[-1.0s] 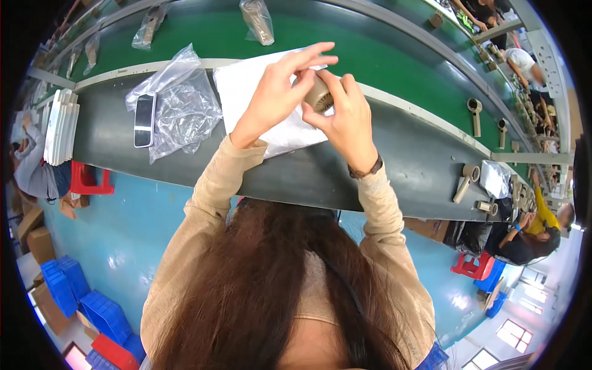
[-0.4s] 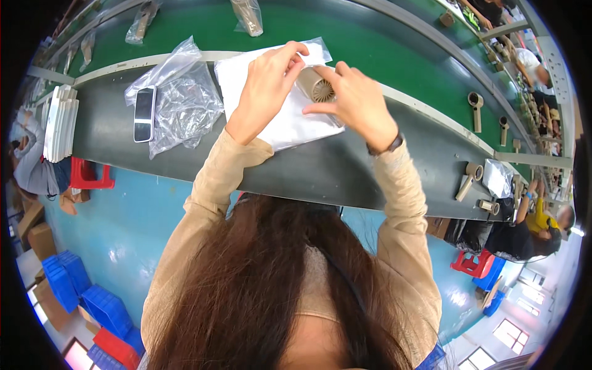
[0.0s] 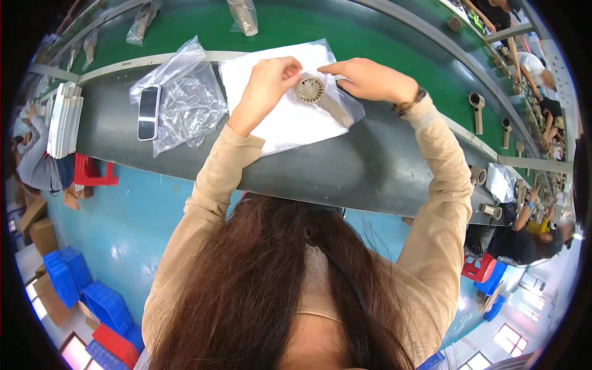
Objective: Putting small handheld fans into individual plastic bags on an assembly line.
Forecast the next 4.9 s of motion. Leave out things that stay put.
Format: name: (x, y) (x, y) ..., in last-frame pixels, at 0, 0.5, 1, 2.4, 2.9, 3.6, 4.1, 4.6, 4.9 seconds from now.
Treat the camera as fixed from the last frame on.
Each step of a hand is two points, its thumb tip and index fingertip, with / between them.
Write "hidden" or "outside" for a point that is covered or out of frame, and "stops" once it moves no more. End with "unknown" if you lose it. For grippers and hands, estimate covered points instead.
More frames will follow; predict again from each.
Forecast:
beige handheld fan: (321, 97) (326, 108) (335, 116) (316, 18) stops
clear plastic bag: (326, 100) (329, 109) (338, 116) (321, 22) stops
beige handheld fan: (477, 110) (477, 110) (477, 110) hidden (453, 91) (392, 139) (364, 143) (335, 115) (321, 109)
clear plastic bag: hidden hidden hidden hidden hidden hidden (326, 122) (307, 116) (317, 108)
left hand: (300, 72)/(298, 64) (305, 74)/(304, 70) (313, 90)/(307, 86) (311, 123)/(312, 122) (312, 119)/(312, 114) (307, 122)/(310, 114) (318, 126)/(330, 108) (312, 93)/(332, 82) (298, 78)/(311, 67)
right hand: (333, 86)/(322, 73) (336, 97)/(332, 94) (346, 98)/(342, 92) (437, 55)/(446, 48) (446, 82)/(455, 65) (405, 142)/(407, 131) (350, 149)/(386, 137) (318, 120)/(338, 85) (332, 100)/(339, 88)

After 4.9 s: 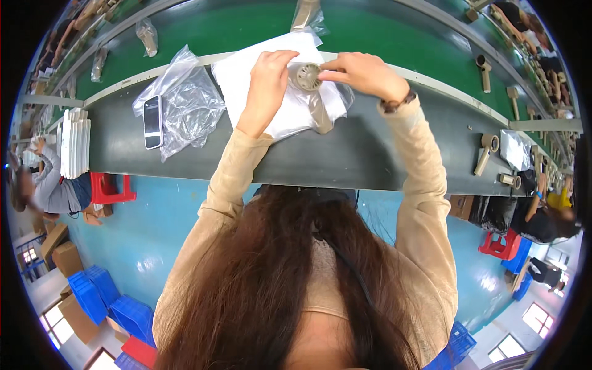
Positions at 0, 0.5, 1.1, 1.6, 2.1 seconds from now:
beige handheld fan: (311, 91) (340, 85) (382, 29) (367, 27) (367, 27)
clear plastic bag: (314, 94) (337, 85) (375, 31) (361, 32) (361, 32)
beige handheld fan: (484, 72) (484, 72) (484, 72) (471, 54) (460, 53)
left hand: (287, 67)/(297, 54) (311, 58)/(312, 44) (314, 116)/(312, 114) (311, 118)/(306, 112) (312, 117)/(312, 107)
right hand: (324, 83)/(331, 71) (353, 41)/(350, 42) (401, 5)/(403, 6) (463, 54)/(476, 48) (456, 51)/(465, 41)

